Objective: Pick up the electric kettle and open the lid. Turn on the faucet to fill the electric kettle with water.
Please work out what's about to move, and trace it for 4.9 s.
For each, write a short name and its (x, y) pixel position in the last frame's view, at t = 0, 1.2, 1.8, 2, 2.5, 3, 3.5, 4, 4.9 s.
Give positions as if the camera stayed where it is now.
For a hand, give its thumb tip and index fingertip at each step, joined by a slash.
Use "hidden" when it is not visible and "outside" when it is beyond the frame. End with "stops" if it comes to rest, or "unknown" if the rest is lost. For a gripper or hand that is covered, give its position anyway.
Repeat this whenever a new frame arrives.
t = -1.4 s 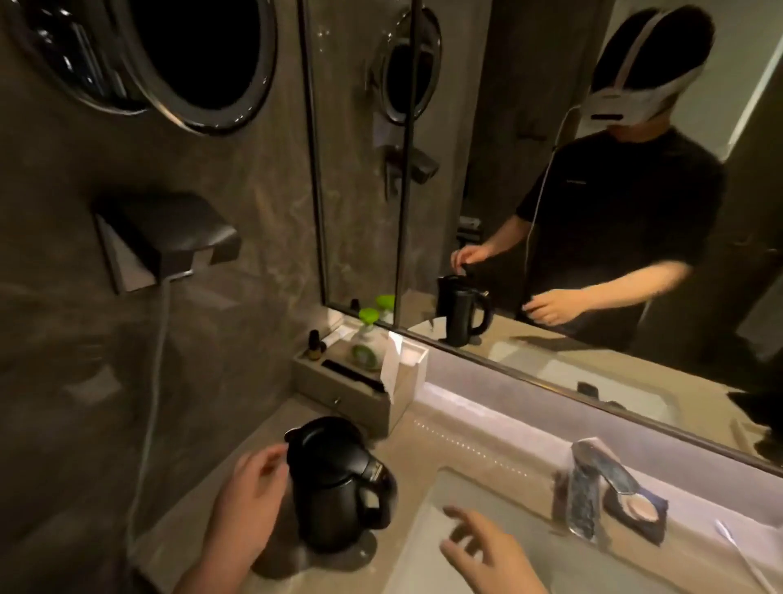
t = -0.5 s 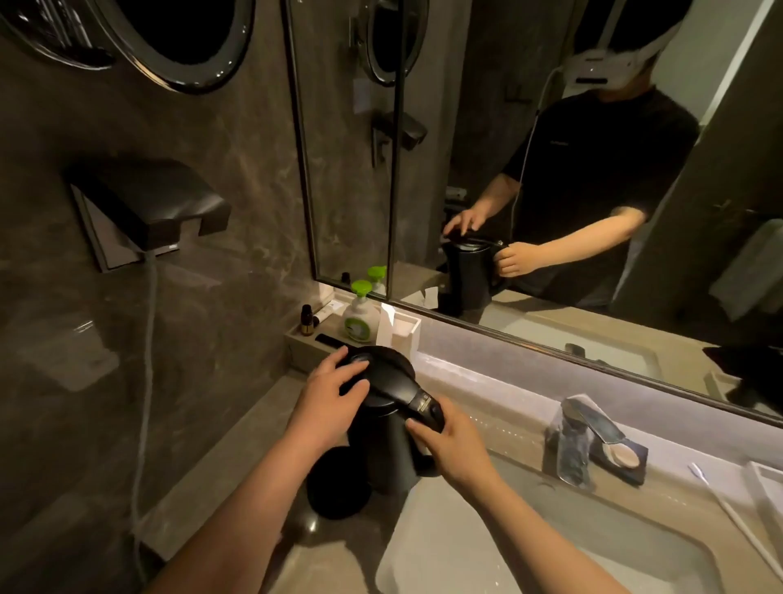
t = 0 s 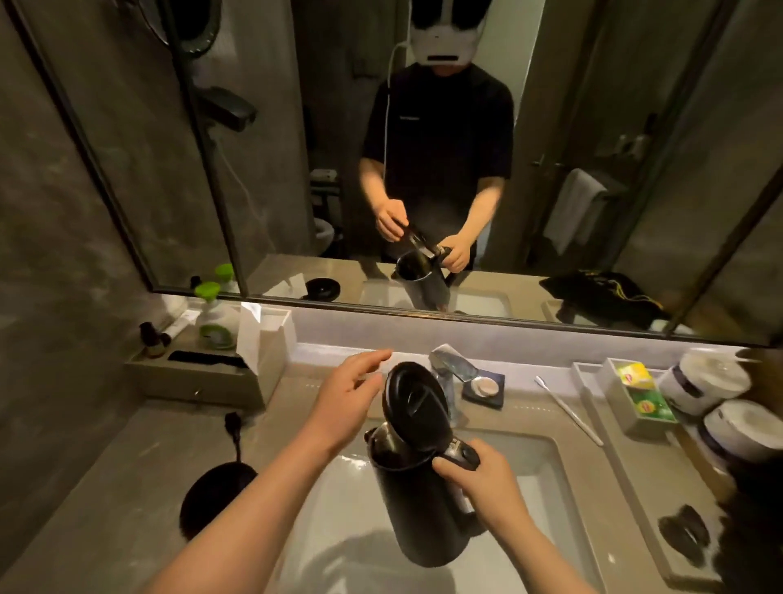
black electric kettle: (420, 487) (458, 468) (455, 467) stops
left hand: (380, 374)/(393, 352) (457, 365)/(459, 365) (445, 372)/(457, 357) (440, 372)/(456, 356) (442, 375)/(457, 355) (439, 379)/(455, 354) stops
right hand: (434, 465)/(441, 456) (486, 454)/(487, 459) (479, 452)/(484, 461) (477, 452)/(484, 460) (477, 455)/(486, 463) stops

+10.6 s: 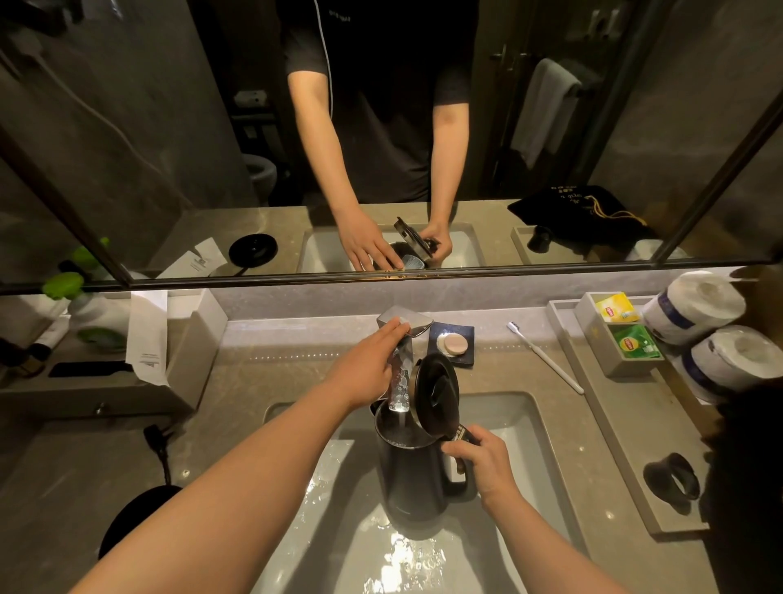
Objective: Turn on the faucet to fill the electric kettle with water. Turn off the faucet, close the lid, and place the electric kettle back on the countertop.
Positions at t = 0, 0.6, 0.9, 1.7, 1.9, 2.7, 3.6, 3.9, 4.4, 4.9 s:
black electric kettle: (416, 462) (416, 463) (414, 462) (413, 459) (413, 459) (449, 488) (433, 491) (365, 493) (156, 544) (60, 550)
left hand: (392, 361)/(406, 319) (392, 362)/(406, 320) (388, 354)/(406, 318) (389, 350)/(411, 322) (388, 353)/(413, 322) (452, 387)/(457, 356) (367, 425)/(377, 387) (288, 438)/(281, 394) (59, 531)/(65, 506) outside
right hand: (442, 451)/(456, 456) (441, 451)/(453, 456) (440, 451)/(451, 455) (439, 449)/(451, 452) (439, 449)/(452, 451) (479, 487)/(493, 482) (491, 487)/(511, 476) (423, 483)/(443, 465) (220, 505)/(230, 491) (123, 507)/(133, 489)

